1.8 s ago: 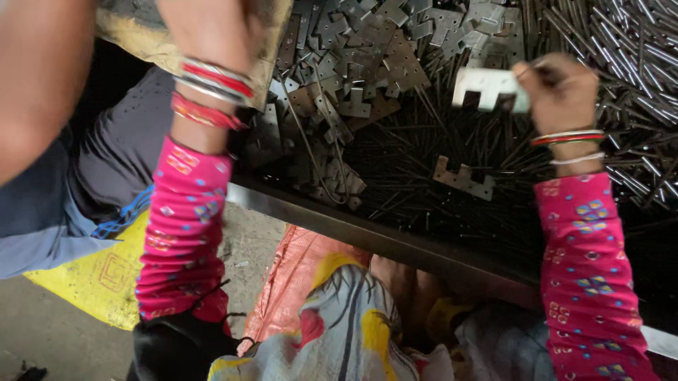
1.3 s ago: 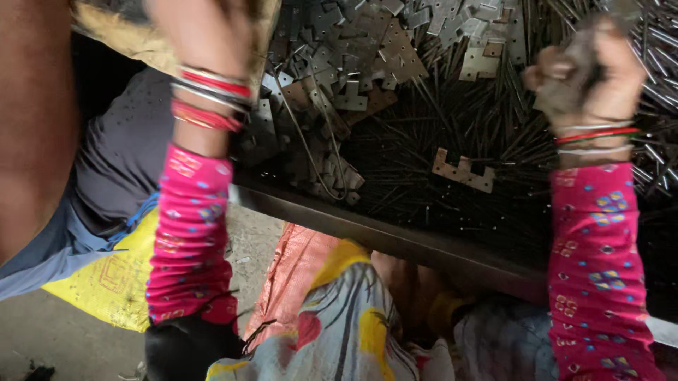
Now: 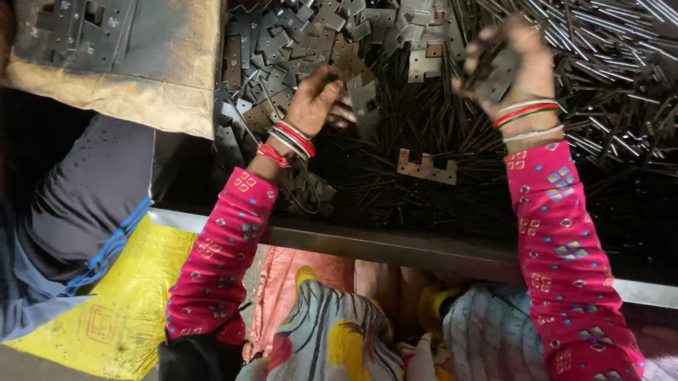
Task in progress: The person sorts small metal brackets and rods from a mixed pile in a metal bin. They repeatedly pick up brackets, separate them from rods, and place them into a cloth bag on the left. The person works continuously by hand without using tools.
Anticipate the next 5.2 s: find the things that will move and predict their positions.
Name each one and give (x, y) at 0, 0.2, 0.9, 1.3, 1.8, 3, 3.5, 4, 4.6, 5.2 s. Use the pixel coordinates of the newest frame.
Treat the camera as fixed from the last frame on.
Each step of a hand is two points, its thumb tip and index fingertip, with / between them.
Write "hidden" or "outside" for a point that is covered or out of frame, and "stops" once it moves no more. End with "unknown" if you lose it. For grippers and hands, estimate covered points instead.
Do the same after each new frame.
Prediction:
notched silver hinge plate: (498, 72) (472, 72) (450, 84) (366, 94) (357, 90) (352, 73) hidden hidden hidden hidden
tabbed metal hinge plate: (363, 104) (372, 135) (363, 97) (369, 104) (360, 96) (360, 76) hidden hidden hidden hidden
notched metal hinge plate: (427, 168) (427, 168) (427, 168) (427, 168) (426, 161) (483, 88) (466, 100) (453, 106) (460, 105) (450, 109)
thin steel rod: hidden (458, 62) (437, 82) hidden hidden hidden hidden hidden hidden hidden
thin steel rod: hidden hidden hidden hidden hidden (450, 64) (457, 86) (445, 90) (449, 93) (439, 104)
left hand: (340, 87)/(344, 82) (364, 115)/(349, 89) (362, 90)/(364, 88) (358, 110)/(359, 89) (349, 104)/(346, 85) (343, 96)/(342, 66) unknown
right hand: (507, 25)/(485, 38) (451, 57)/(442, 65) (429, 76)/(418, 79) (399, 139)/(413, 120) (413, 156)/(419, 139) (460, 83)/(448, 88) (449, 93)/(438, 86) (442, 81)/(433, 97) (444, 81)/(436, 95) (435, 95)/(429, 96)

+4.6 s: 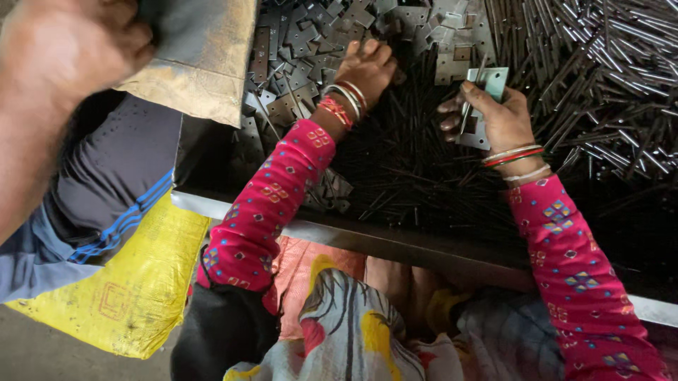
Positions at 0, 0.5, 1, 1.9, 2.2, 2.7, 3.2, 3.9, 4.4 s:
notched metal hinge plate: (483, 108) (471, 111) (461, 111) hidden hidden hidden hidden hidden hidden
thin steel rod: (472, 95) (459, 106) (450, 103) hidden hidden hidden hidden hidden hidden
tabbed silver hinge plate: hidden hidden hidden hidden hidden hidden hidden (455, 70) (446, 48)
left hand: (381, 75)/(388, 62) (375, 62)/(390, 42) (395, 68)/(392, 55) outside (367, 151)/(362, 118) (408, 216)/(406, 197) (401, 217)/(399, 197) (428, 146)/(425, 127) (433, 88)/(441, 71)
right hand: (468, 83)/(459, 97) (457, 97)/(450, 97) (454, 91)/(438, 88) (423, 112)/(415, 113) (521, 82)/(502, 82) outside (579, 258)/(581, 248) (575, 266)/(568, 252) (613, 213)/(611, 204)

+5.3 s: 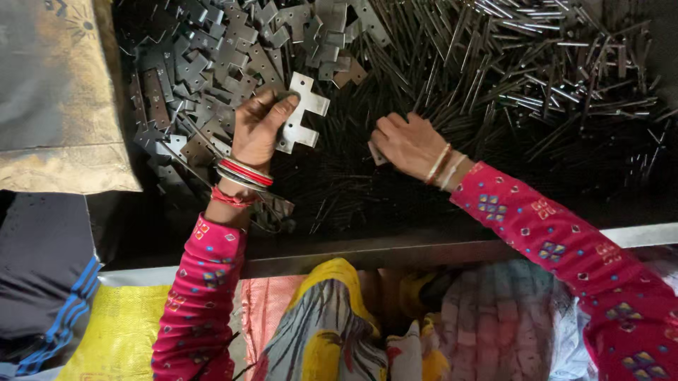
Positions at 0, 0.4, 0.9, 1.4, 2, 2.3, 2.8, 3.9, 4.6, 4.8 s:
tabbed silver hinge plate: (302, 111) (298, 101) (334, 106) (272, 59) hidden hidden hidden hidden hidden hidden
notched grey hinge plate: (378, 151) (482, 91) (340, 108) (286, 59) hidden hidden hidden hidden hidden hidden
notched grey hinge plate: hidden hidden hidden hidden (403, 41) (522, 9) (396, 25) (313, 101) hidden hidden
tabbed grey hinge plate: hidden hidden hidden hidden hidden (295, 22) (279, 61) (309, 103) hidden hidden
left hand: (294, 102)/(295, 100) (280, 88)/(296, 88) (329, 136)/(322, 113) (260, 116)/(257, 82) (226, 75)/(229, 65) (313, 49)/(310, 42) (252, 30)/(253, 38) (295, 137)/(291, 100) (124, 102)/(76, 70) (298, 177)/(286, 155)
right hand: (386, 148)/(379, 136) (495, 47)/(478, 55) (381, 80)/(395, 67) (389, 42)/(397, 31) (431, 20)/(438, 12) outside (376, 36)/(397, 35) (366, 135)/(362, 114) (434, 219)/(434, 188) (464, 201)/(473, 173)

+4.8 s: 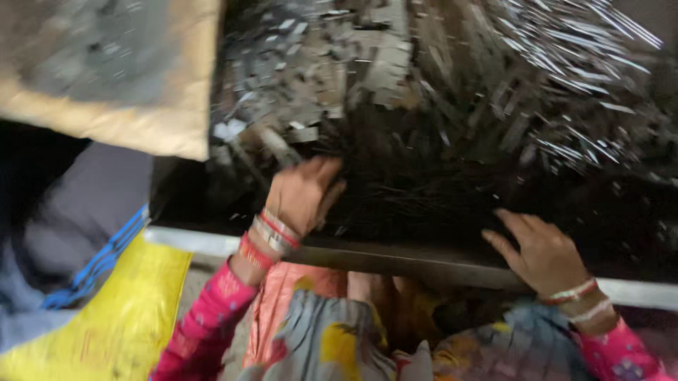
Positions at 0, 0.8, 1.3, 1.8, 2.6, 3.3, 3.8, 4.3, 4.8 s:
dark blue cloth: hidden hidden hidden hidden hidden (499, 315) (498, 261) (498, 238) (456, 280)
left hand: (343, 185)/(337, 165) (367, 208)/(360, 195) (355, 210)/(345, 198) (342, 211)/(332, 198) (320, 223)/(311, 208) (286, 232)/(281, 218) (395, 305)/(397, 280) (442, 338)/(449, 309) (387, 332)/(405, 303)
right hand: (489, 238)/(501, 214) (569, 227)/(561, 217) (583, 246)/(576, 234) (468, 333)/(478, 331) (477, 276)/(485, 250) (517, 302)/(529, 270) (532, 236)/(559, 235) (523, 220)/(542, 220) (484, 262)/(506, 266)

